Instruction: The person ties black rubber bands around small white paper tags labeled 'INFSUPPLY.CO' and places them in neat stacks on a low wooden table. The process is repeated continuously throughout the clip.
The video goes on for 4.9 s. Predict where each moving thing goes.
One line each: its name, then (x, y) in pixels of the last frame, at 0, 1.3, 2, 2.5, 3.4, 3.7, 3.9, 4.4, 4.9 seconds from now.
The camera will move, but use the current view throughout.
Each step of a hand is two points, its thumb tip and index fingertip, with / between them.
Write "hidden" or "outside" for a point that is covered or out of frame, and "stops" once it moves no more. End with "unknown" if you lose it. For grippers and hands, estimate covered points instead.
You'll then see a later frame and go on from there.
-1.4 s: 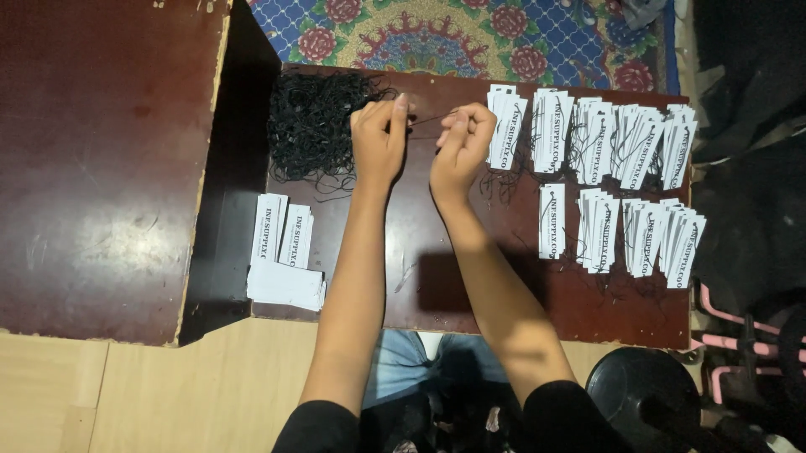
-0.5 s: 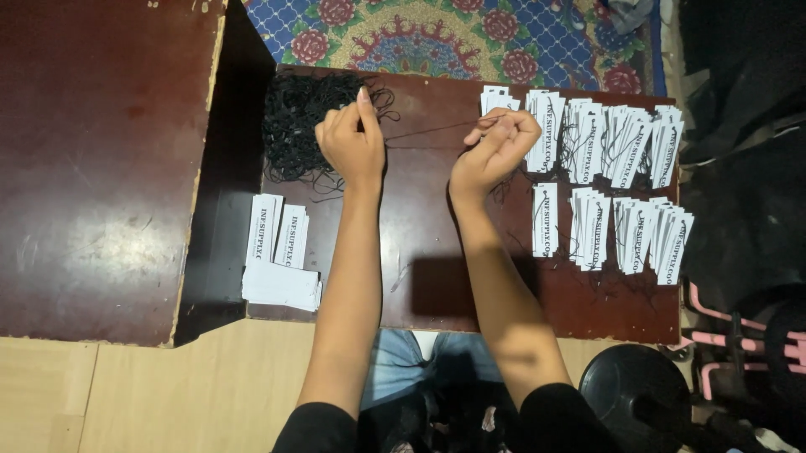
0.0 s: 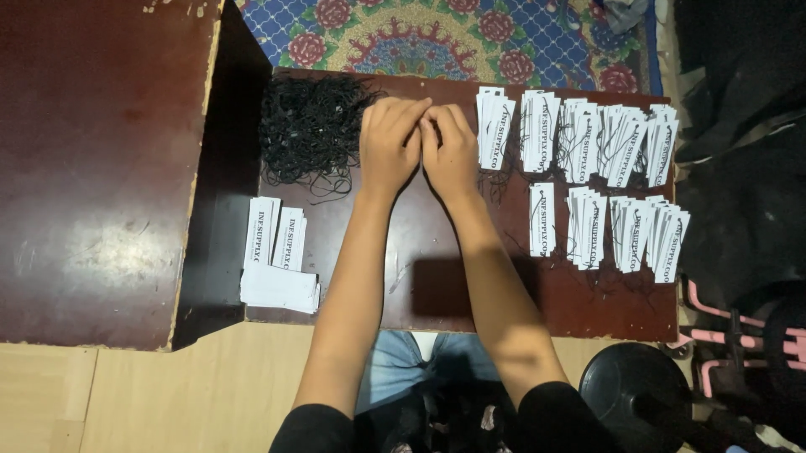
black string loop: (422, 118) (402, 124) (409, 127) (414, 124) (429, 124) (426, 125) (428, 123) stops
white printed paper tag: (290, 240) (290, 240) (287, 240) (441, 141) (445, 135) (441, 137) (443, 135) (443, 138) (436, 135)
left hand: (419, 116)/(431, 99) (421, 126)/(420, 128) (417, 125)/(419, 126) (419, 120)/(422, 120) (432, 123)/(437, 122) (431, 124)/(436, 121) (432, 123)/(437, 121) (431, 125)/(438, 123) (432, 128)/(440, 132)
right hand: (426, 118)/(424, 123) (405, 123)/(401, 122) (308, 221)/(303, 195) (453, 136)/(460, 104) (441, 130)/(444, 115) (438, 131)/(440, 117) (439, 130)/(442, 116) (438, 130)/(439, 116) (442, 125)/(439, 123)

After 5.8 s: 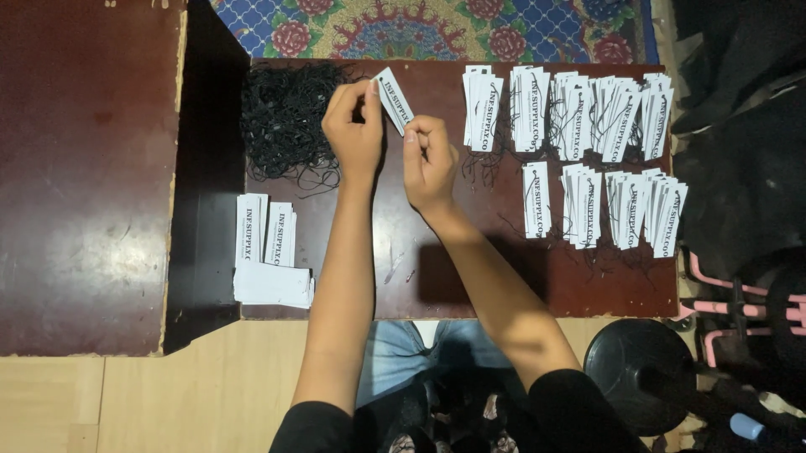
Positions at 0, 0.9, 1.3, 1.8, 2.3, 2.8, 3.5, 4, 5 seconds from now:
black string loop: (392, 108) (389, 100) (373, 98) (372, 102) (400, 106) (397, 100) (367, 97) (389, 89) (536, 196)
white printed paper tag: (394, 102) (395, 93) (377, 89) (373, 92) (404, 107) (402, 98) (381, 99) (399, 89) (537, 193)
left hand: (370, 85)/(379, 89) (369, 85)/(375, 86) (341, 85)/(349, 84) (339, 87)/(347, 85) (396, 93)/(400, 99) (382, 89)/(390, 92) (354, 83)/(357, 76) (348, 82)/(365, 78) (352, 74)/(366, 80)
right hand: (414, 133)/(408, 135) (397, 125)/(404, 112) (403, 122)/(403, 110) (399, 120)/(402, 114) (394, 120)/(404, 116) (405, 112)/(409, 119) (399, 116)/(396, 110) (399, 116)/(409, 107) (525, 213)/(538, 211)

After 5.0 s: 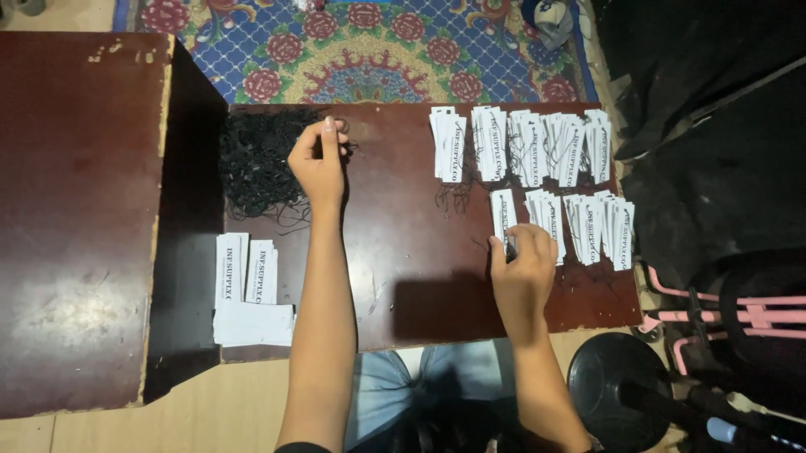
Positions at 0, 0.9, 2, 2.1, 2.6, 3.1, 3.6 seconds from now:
black string loop: (349, 141) (353, 148) (367, 142) (368, 143) (375, 143) (366, 153) (380, 142)
left hand: (329, 120)/(342, 124) (332, 124)/(349, 151) (359, 133)/(358, 139) (358, 135)/(360, 142) (365, 131)/(366, 149) (348, 125)/(359, 142) (377, 135)/(377, 175)
right hand: (497, 238)/(508, 236) (361, 156)/(368, 157) (391, 147)/(379, 147) (394, 147)/(381, 146) (400, 155)/(384, 150) (393, 164)/(373, 163) (389, 136)/(382, 133)

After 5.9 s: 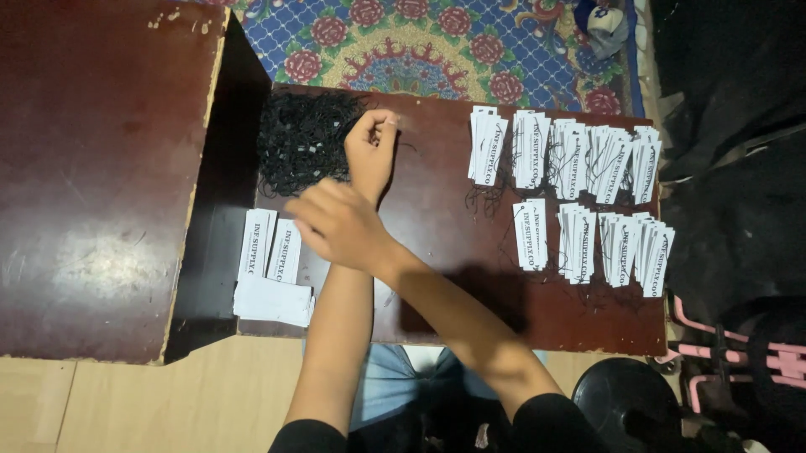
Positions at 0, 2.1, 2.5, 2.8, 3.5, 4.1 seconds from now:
black string loop: (402, 138) (407, 138) (409, 128) (407, 127) (415, 126) (415, 125)
white printed paper tag: (285, 253) (311, 192) (422, 160) (423, 150) (427, 134) (431, 134)
left hand: (392, 118)/(397, 119) (321, 189)/(324, 167) (402, 118)/(406, 117) (408, 122)/(411, 118) (416, 127)/(422, 123) (416, 130)/(422, 125)
right hand: (299, 214)/(291, 209) (329, 180)/(320, 154) (424, 146)/(420, 123) (427, 133)/(441, 113) (419, 129)/(425, 116) (422, 132)/(422, 120)

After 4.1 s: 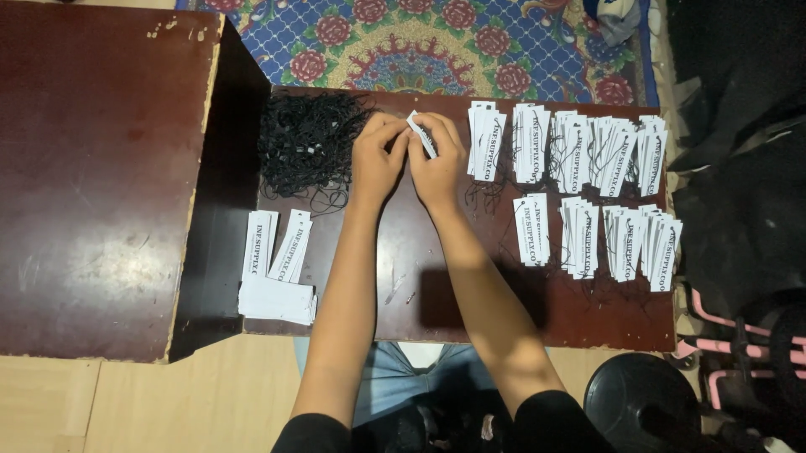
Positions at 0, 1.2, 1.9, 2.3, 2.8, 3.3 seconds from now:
black string loop: (407, 126) (412, 127) (406, 140) (395, 128) (394, 126) (378, 126)
white printed paper tag: (422, 135) (412, 140) (390, 138) (394, 136) (394, 126) (381, 118)
left hand: (409, 131)/(414, 125) (408, 124)/(417, 127) (377, 112)/(384, 113) (381, 111)/(381, 107) (380, 111)/(373, 105) (358, 111)/(358, 103)
right hand: (414, 132)/(413, 121) (420, 128)/(420, 133) (435, 138)/(436, 135) (413, 135)/(412, 130) (409, 136)/(411, 130) (386, 148)/(397, 139)

